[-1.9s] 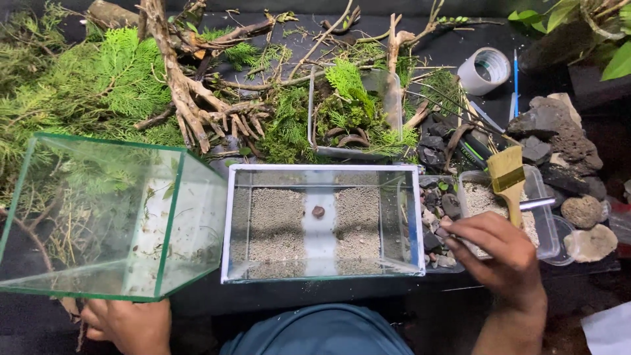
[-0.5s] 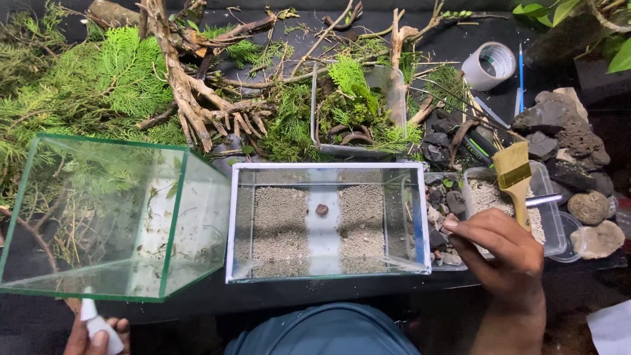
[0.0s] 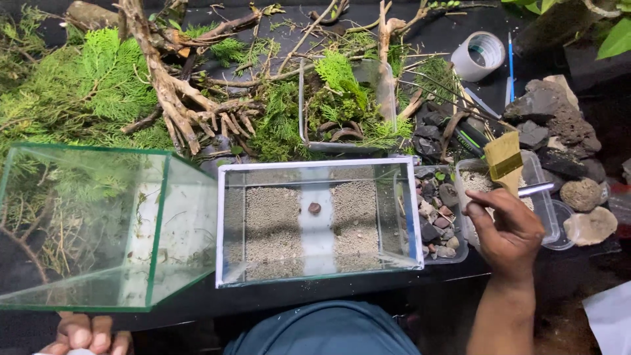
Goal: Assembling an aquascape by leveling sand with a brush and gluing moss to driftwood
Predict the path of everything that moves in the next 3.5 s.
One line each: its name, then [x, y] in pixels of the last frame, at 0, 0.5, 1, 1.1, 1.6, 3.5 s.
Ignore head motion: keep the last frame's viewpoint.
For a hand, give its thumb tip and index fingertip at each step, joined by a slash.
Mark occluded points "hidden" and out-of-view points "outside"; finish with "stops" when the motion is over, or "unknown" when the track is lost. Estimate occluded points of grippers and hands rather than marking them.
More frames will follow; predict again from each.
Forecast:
white glue bottle: [79, 352] [47, 341] [94, 294] [95, 293] stops
left hand: [59, 346]/[83, 343] [35, 346]/[34, 333] [108, 290]/[76, 301] [106, 289]/[73, 303] [122, 278]/[76, 293] [208, 344]/[217, 325]
right hand: [470, 203]/[470, 193] [453, 182]/[450, 163] [414, 163]/[411, 160] [418, 162]/[414, 162] [412, 156]/[412, 145] [502, 146]/[504, 139]

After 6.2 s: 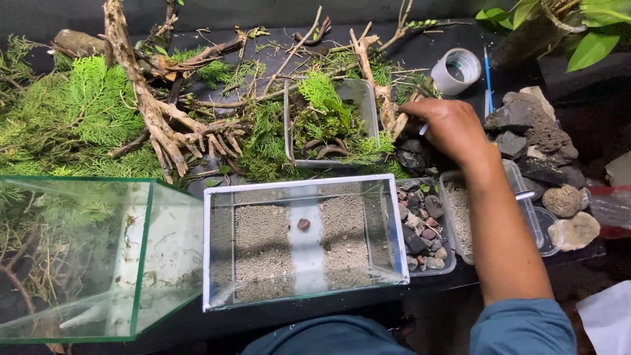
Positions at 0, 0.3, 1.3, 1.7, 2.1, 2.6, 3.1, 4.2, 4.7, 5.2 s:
clear plastic tub of moss: [332, 122] [332, 122] [368, 113] stops
dark crooked branch: [202, 55] [202, 55] [202, 55] [202, 55] [202, 55] [208, 55] [206, 60] hidden [320, 83] [332, 82]
large pale driftwood with roots: [145, 101] [145, 101] [145, 101] [145, 101] [145, 101] [145, 101] [156, 119] hidden [112, 117] [112, 117]
pale forked stick: [368, 69] [368, 70] [387, 61] stops
bright green foliage sprig: [318, 91] [318, 91] [356, 86] stops
thin translucent plastic tube: [423, 129] [419, 135] [421, 109] [449, 111] [449, 127] [436, 136] [435, 135] [456, 133] [453, 142] [396, 146]
small dark lighter: hidden hidden hidden hidden [445, 114] [431, 121] [430, 120] [448, 114] [439, 114] hidden
right hand: [427, 125]/[404, 112] [414, 134]/[399, 121] [407, 111]/[405, 91] [414, 112]/[421, 87] [422, 115]/[424, 93] [411, 122]/[409, 105] [409, 120]/[407, 105] [428, 107]/[426, 94] [391, 132]/[407, 80] [363, 118]/[370, 97]

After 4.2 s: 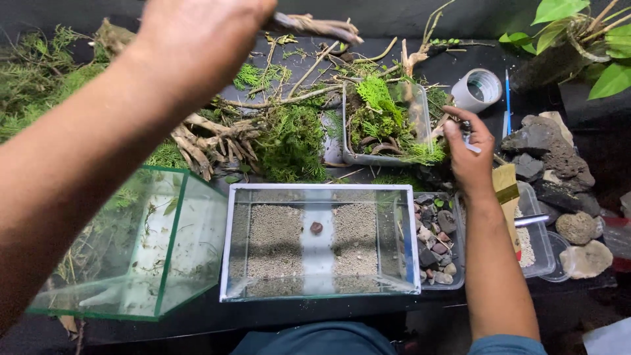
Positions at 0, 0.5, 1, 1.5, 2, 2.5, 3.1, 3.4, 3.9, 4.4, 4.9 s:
dark crooked branch: hidden [351, 88] [359, 89] [355, 92] [358, 93] [352, 90] [348, 92] [341, 99] [341, 102] [336, 135] [303, 198]
thin translucent plastic tube: [472, 148] [471, 156] [413, 156] [424, 158] [419, 161] [405, 164] [419, 162] [416, 167] [420, 166] [447, 205] [407, 230]
right hand: [446, 121]/[445, 108] [410, 142]/[431, 92] [383, 126]/[392, 106] [402, 132]/[407, 112] [395, 135]/[402, 119] [385, 136]/[387, 119] [396, 136]/[398, 121] [395, 140]/[396, 122] [398, 137]/[399, 122] [401, 174]/[409, 150] [409, 195]/[365, 192]

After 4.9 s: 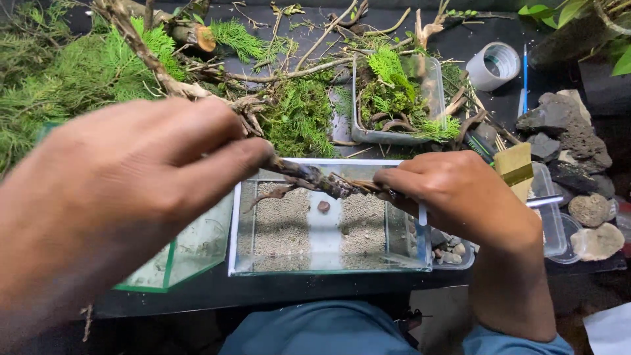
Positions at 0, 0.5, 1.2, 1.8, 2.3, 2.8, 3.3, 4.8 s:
dark crooked branch: [315, 179] [318, 186] [315, 184] [315, 186] [310, 186] [310, 188] [307, 187] [307, 192]
thin translucent plastic tube: [422, 214] [445, 206] [443, 207] [430, 218] [386, 219] [412, 207] [395, 215] [393, 211]
small dark lighter: hidden [419, 186] [417, 188] hidden hidden hidden hidden [382, 199]
left hand: [230, 160]/[253, 143] [264, 183]/[268, 187] [264, 167]/[263, 179] [256, 170]/[254, 177] [255, 170]/[251, 178] [253, 171]/[250, 181] [238, 171]/[239, 178] [219, 181]/[210, 185]
right hand: [424, 178]/[379, 175] [414, 196]/[389, 167] [419, 202]/[390, 170] [410, 195]/[375, 176] [388, 199]/[356, 192] [398, 203]/[355, 178] [394, 204]/[345, 190] [413, 202]/[352, 176]

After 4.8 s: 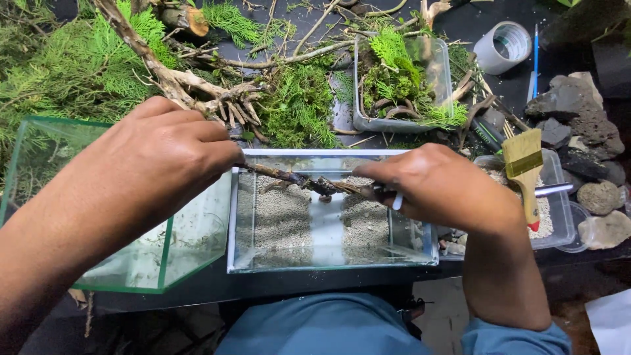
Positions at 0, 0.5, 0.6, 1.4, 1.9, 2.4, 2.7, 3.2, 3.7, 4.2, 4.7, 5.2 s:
thin translucent plastic tube: [397, 201] [370, 209] [367, 211] [363, 212] [433, 184] [563, 103] [569, 87] [539, 91] [516, 96] [533, 102] [523, 104] [465, 65]
small dark lighter: [386, 188] hidden hidden hidden [425, 169] [563, 113] [571, 105] [542, 109] [521, 115] [533, 120] [526, 120] [475, 83]
left hand: [215, 172]/[206, 177] [214, 170]/[205, 176] [216, 172]/[206, 176] [216, 171]/[209, 176] [222, 174]/[212, 175] [216, 171]/[211, 176] [222, 174]/[215, 176] [224, 172]/[218, 176] [225, 169]/[216, 173] [220, 172]/[216, 174] [222, 168]/[216, 171] [257, 149]/[249, 159]
right hand: [419, 192]/[354, 165] [389, 195]/[350, 193] [383, 197]/[350, 197] [381, 196]/[362, 197] [402, 192]/[380, 154] [520, 105]/[517, 89] [534, 91]/[534, 80] [508, 97]/[509, 85] [489, 102]/[488, 92] [502, 104]/[502, 97] [492, 107]/[491, 100] [442, 83]/[437, 71]

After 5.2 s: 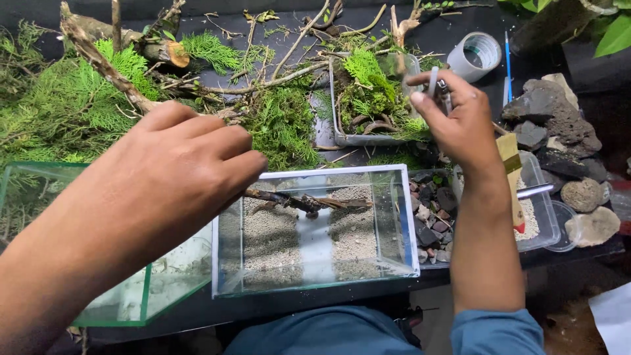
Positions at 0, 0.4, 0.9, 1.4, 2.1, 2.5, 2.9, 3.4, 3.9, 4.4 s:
bright green foliage sprig: [364, 69] [364, 69] [364, 69] [364, 69] [364, 69] [364, 69] [364, 69] [364, 69] [360, 66] [379, 63]
thin translucent plastic tube: [433, 82] [385, 124] [347, 115] [303, 117] [283, 127] [282, 117] [280, 123] [282, 125] [283, 126] [286, 128]
small dark lighter: [444, 98] [399, 139] [376, 147] [423, 89] [421, 93] [443, 101] [422, 85] [408, 93] [381, 88] [428, 70]
left hand: [235, 177]/[227, 188] [341, 144]/[343, 109] [348, 132]/[357, 119] [292, 126]/[318, 101] [263, 131]/[277, 118] [244, 131]/[279, 105] [248, 133]/[278, 109] [240, 140]/[276, 117] [243, 135]/[277, 117] [246, 137]/[280, 119]
right hand: [413, 100]/[408, 89] [366, 152]/[352, 133] [345, 158]/[338, 139] [395, 89]/[387, 76] [394, 95]/[395, 87] [422, 102]/[419, 85] [402, 88]/[400, 73] [394, 101]/[390, 77] [368, 100]/[370, 75] [397, 74]/[406, 65]

